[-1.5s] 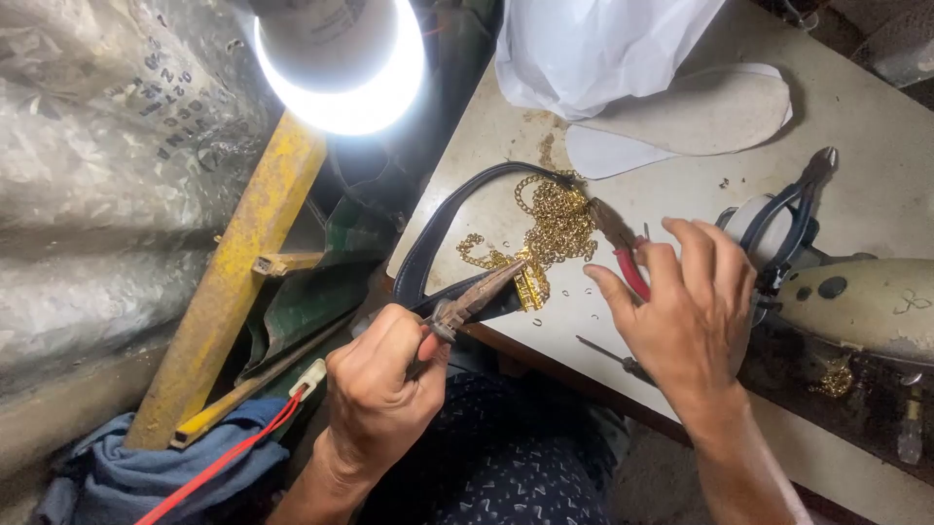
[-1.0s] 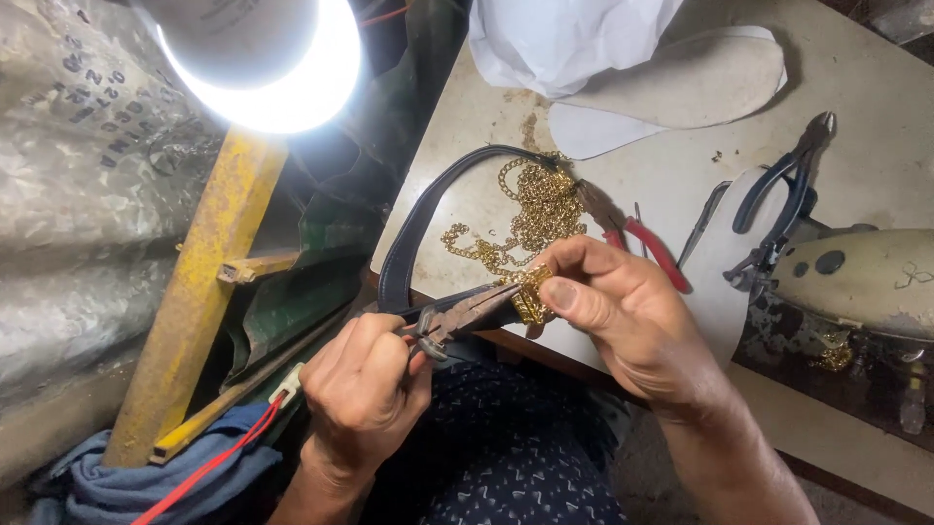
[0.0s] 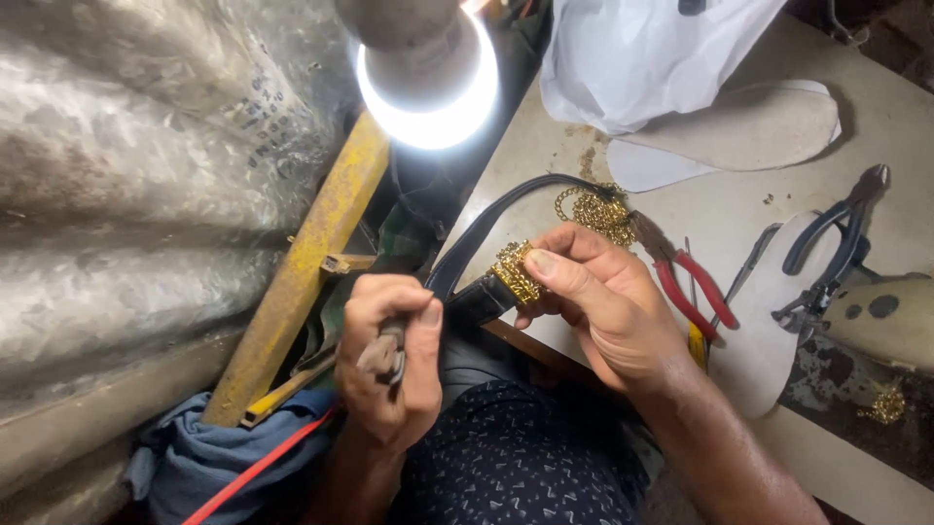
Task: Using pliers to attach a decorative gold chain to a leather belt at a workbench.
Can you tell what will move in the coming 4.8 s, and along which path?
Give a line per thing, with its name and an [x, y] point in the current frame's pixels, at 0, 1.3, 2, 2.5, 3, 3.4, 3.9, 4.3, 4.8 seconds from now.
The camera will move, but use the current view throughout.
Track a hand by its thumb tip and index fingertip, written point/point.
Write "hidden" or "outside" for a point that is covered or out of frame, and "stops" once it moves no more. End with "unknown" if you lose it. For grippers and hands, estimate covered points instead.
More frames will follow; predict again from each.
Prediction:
needle-nose pliers: [385, 354] [417, 273] [420, 274] [426, 280] [425, 291] [417, 293] [428, 291] [448, 303] [461, 291]
black leather belt: [466, 244] [459, 200] [454, 201] [447, 204] [427, 207] [421, 209] [422, 207] [419, 205] [431, 202]
gold chain: [584, 222] [564, 198] stops
left hand: [428, 307]/[421, 296] [469, 257]/[469, 258] [468, 261]/[467, 254] [479, 273]/[472, 270] [480, 280]/[469, 278] [470, 280]/[466, 280] [472, 275]/[467, 283] [482, 285]/[480, 274] [496, 282]/[505, 269]
right hand: [533, 259]/[531, 267] [497, 241]/[486, 256] [497, 250]/[502, 252] [510, 259]/[502, 255] [509, 266]/[501, 261] [509, 269]/[510, 263] [497, 291]/[517, 249] [505, 289]/[534, 247] [532, 281]/[545, 248]

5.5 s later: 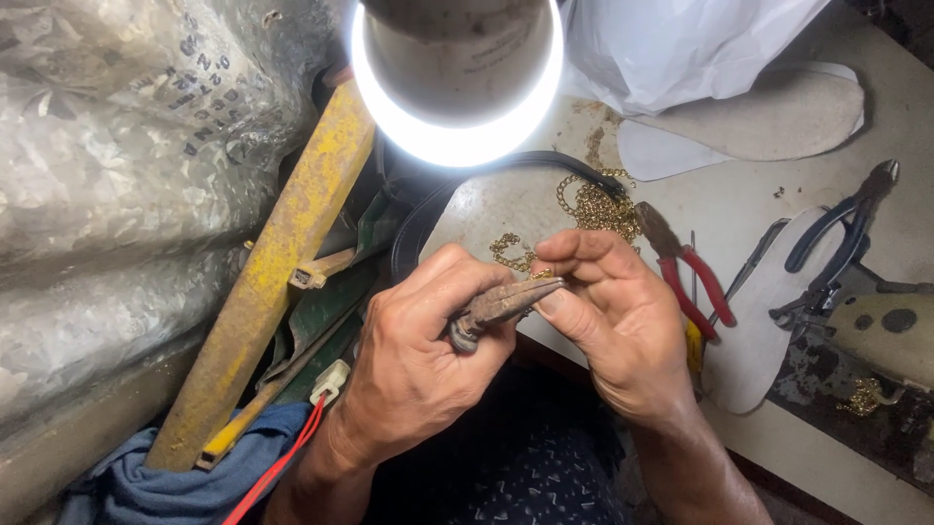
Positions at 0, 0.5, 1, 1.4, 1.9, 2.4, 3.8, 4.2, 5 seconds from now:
needle-nose pliers: [479, 316] [472, 314] [473, 310] [486, 313] [504, 314] [491, 305] stops
gold chain: [598, 214] [600, 222] [603, 228] [609, 228] [612, 225] [610, 236] [594, 234] [600, 233] [601, 224]
left hand: [509, 308]/[517, 297] [502, 310]/[513, 293] [513, 300]/[514, 291] [509, 310]/[522, 290] [504, 318]/[532, 286] [516, 306]/[538, 310] [516, 308]/[530, 299] [524, 297]/[516, 309] [527, 298]/[516, 306]
right hand: [542, 293]/[546, 251] [542, 294]/[543, 291] [548, 282]/[527, 270] [542, 293]/[530, 286] [558, 305]/[567, 286] [566, 302]/[553, 307] [565, 299]/[562, 314] [561, 297]/[548, 292] [549, 312]/[581, 266]

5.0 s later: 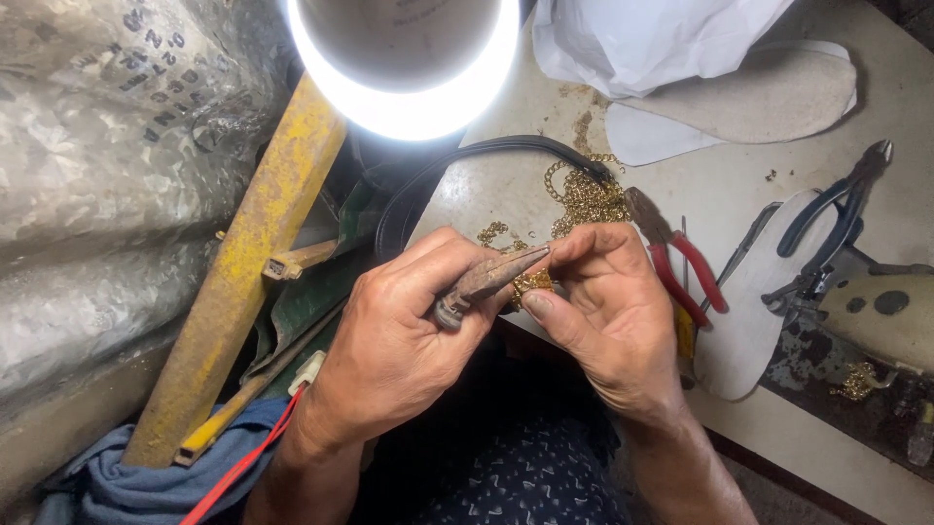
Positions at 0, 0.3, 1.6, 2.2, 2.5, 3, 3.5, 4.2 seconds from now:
needle-nose pliers: [467, 292] [469, 293] [458, 383] [481, 358] [481, 358] [479, 366] [476, 366] [473, 355]
left hand: [509, 286]/[499, 295] [512, 291]/[509, 292] [471, 385]/[421, 419] [498, 376]/[459, 402] [499, 377]/[482, 387] [496, 387]/[447, 411] [492, 386]/[440, 407] [475, 389]/[418, 400]
right hand: [535, 300]/[567, 253] [536, 299]/[574, 252] [567, 287]/[602, 260] [564, 293]/[598, 272] [569, 290]/[602, 266] [570, 298]/[584, 269] [570, 295]/[580, 277] [550, 305]/[552, 296]

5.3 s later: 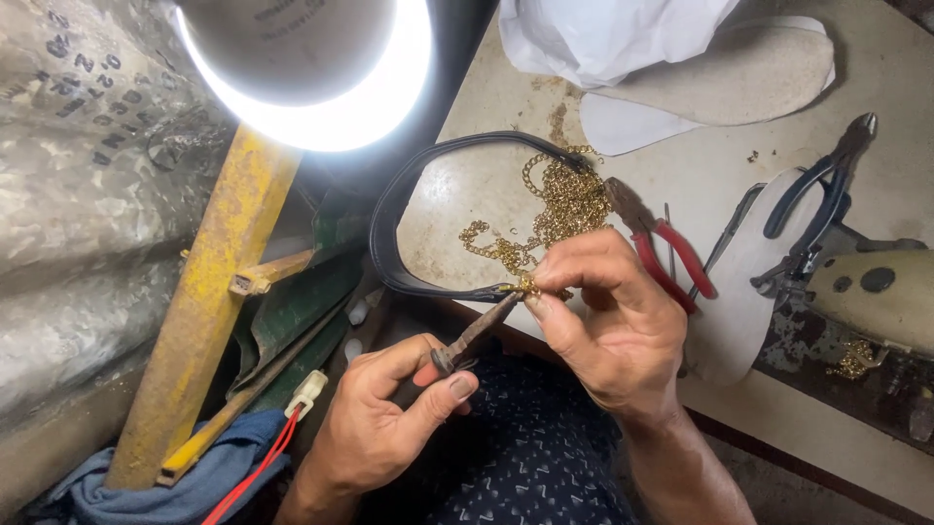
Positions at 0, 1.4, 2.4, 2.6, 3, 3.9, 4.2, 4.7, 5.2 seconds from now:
needle-nose pliers: [454, 349] [453, 344] [453, 316] [458, 309] [461, 311] [466, 314] [467, 319] [469, 325] [473, 324]
red-handled pliers: [652, 235] [652, 235] [652, 235] [652, 235] [656, 231] [603, 315] stops
black leather belt: [391, 197] [396, 196] [408, 181] [418, 176] [405, 183] [391, 193] stops
left hand: [468, 378]/[422, 403] [472, 374]/[407, 394] [463, 342]/[443, 378] [467, 335]/[453, 369] [475, 337]/[442, 378] [481, 341]/[423, 372] [483, 345]/[426, 374] [487, 348]/[434, 377] [484, 340]/[436, 382]
right hand: [538, 297]/[547, 282] [536, 289]/[544, 281] [686, 319]/[698, 300] [668, 303]/[677, 287] [639, 243]/[662, 246] [597, 338]/[605, 335] [594, 337]/[602, 330] [593, 342]/[608, 337] [589, 342]/[592, 313]

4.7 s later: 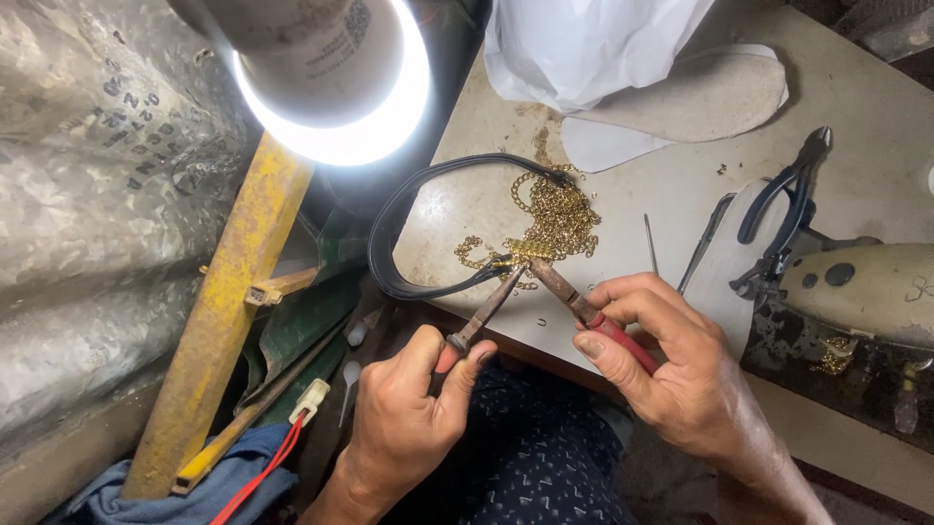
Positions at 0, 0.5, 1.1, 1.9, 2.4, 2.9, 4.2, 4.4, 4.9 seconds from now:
needle-nose pliers: [468, 332] [473, 331] [473, 333] [477, 341] [484, 348] [492, 347] [496, 325] [502, 327] [508, 361]
red-handled pliers: [594, 319] [592, 320] [592, 322] [617, 325] [625, 320] [634, 316] [646, 315] [671, 275] [667, 256]
black leather belt: [390, 211] [391, 213] [392, 213] [393, 210] [396, 210] [405, 214] [406, 212] [406, 210] [434, 212]
left hand: [486, 353]/[437, 384] [483, 346]/[440, 388] [489, 359]/[438, 387] [489, 367]/[469, 380] [495, 374]/[452, 413] [498, 372]/[459, 409] [505, 348]/[470, 385] [510, 351]/[478, 389] [510, 388]/[462, 411]
right hand: [585, 342]/[599, 338] [582, 344]/[584, 317] [578, 339]/[608, 342] [599, 354]/[633, 344] [608, 341]/[655, 343] [615, 338]/[669, 344] [642, 339]/[646, 327] [656, 282]/[689, 291] [610, 308]/[554, 315]

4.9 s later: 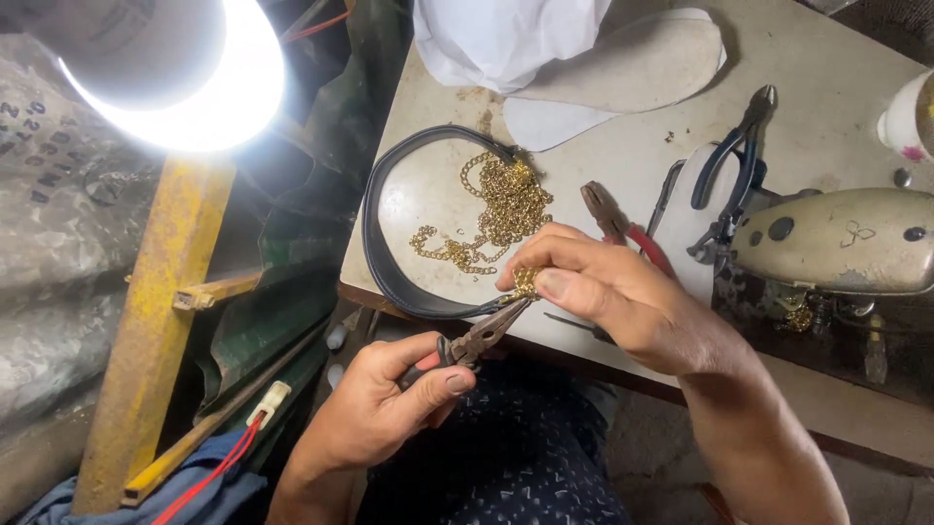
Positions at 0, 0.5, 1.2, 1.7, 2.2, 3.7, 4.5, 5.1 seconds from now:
needle-nose pliers: [466, 346] [426, 328] [386, 333] [356, 295] [367, 292] [358, 270] [360, 259] [349, 254]
black leather belt: [371, 201] [359, 204] [347, 200] [346, 190] [344, 189] [355, 189] [349, 189] [348, 193]
gold chain: [508, 213] [495, 206] [479, 201] [471, 188] [468, 185] stops
left hand: [467, 372]/[422, 400] [430, 363]/[443, 346] [444, 296]/[448, 275] [424, 270]/[428, 260] [427, 263]/[433, 244] [434, 279]/[429, 247] [427, 263]/[432, 257] [416, 259]/[433, 242]
right hand: [548, 281]/[502, 295] [518, 233]/[506, 241] [485, 251]/[478, 247] [462, 239]/[457, 240] [467, 235]/[463, 229] [450, 239]/[440, 235] [452, 228]/[453, 238] [445, 235]/[451, 244]

